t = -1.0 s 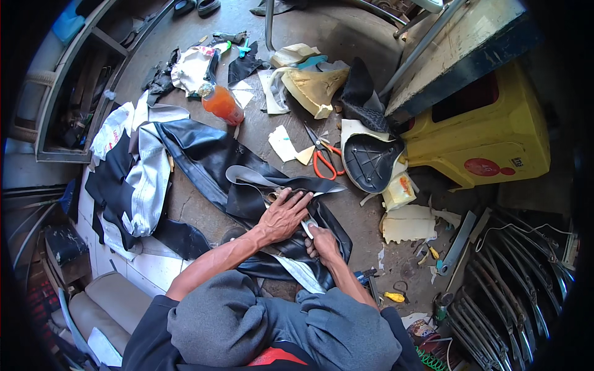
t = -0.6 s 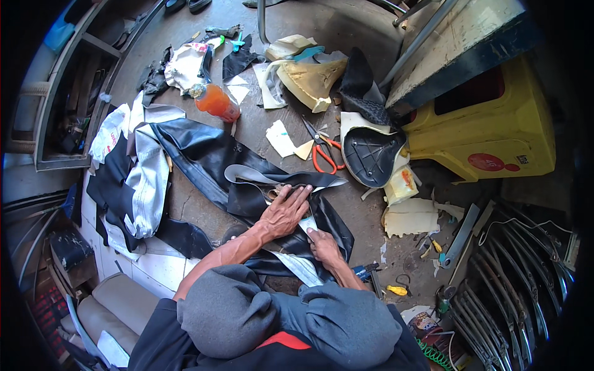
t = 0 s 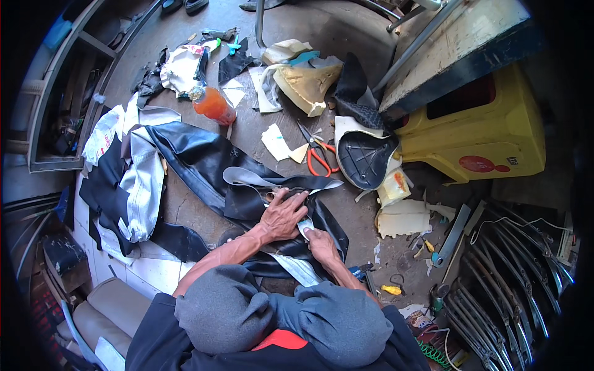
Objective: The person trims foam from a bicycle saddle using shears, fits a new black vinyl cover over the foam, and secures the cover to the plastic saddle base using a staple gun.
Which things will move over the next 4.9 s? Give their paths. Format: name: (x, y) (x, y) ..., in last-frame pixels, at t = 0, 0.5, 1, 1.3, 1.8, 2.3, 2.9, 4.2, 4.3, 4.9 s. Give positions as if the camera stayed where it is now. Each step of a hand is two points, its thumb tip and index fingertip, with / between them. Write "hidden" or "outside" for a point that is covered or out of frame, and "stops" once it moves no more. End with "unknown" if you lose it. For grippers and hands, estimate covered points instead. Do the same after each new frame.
blue pneumatic staple gun: (358, 272) (358, 272) (367, 265) (328, 224) (308, 217) (325, 229) (329, 230) (343, 234) (342, 234) (326, 222)
left hand: (296, 225)/(301, 211) (301, 219)/(298, 216) (304, 215)/(301, 205) (302, 212)/(300, 200) (299, 214)/(300, 205) (300, 211)/(305, 202) (302, 213)/(300, 210) (306, 220)/(306, 211) (307, 220)/(305, 212) (302, 213)/(300, 211)
right hand: (306, 229)/(307, 241) (366, 266)/(370, 262) (361, 280)/(371, 272) (331, 244)/(334, 249) (314, 237)/(321, 233) (329, 241)/(332, 244) (331, 244)/(338, 244) (342, 242)/(347, 241) (343, 243)/(347, 241) (331, 236)/(338, 232)

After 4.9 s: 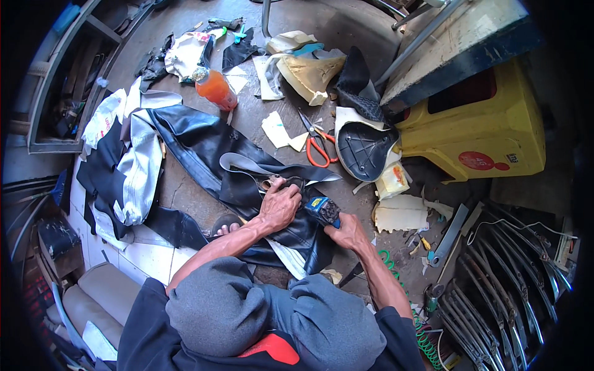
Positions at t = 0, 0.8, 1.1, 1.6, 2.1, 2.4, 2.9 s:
blue pneumatic staple gun: (323, 211) (325, 208) (339, 213) (327, 210) (321, 215) (329, 216) (324, 214)
right hand: (327, 228)/(334, 224) (331, 224)/(335, 218) (343, 228)/(347, 223) (334, 222)/(331, 206) (335, 223)/(334, 210) (341, 225)/(336, 208) (340, 219)/(330, 204)

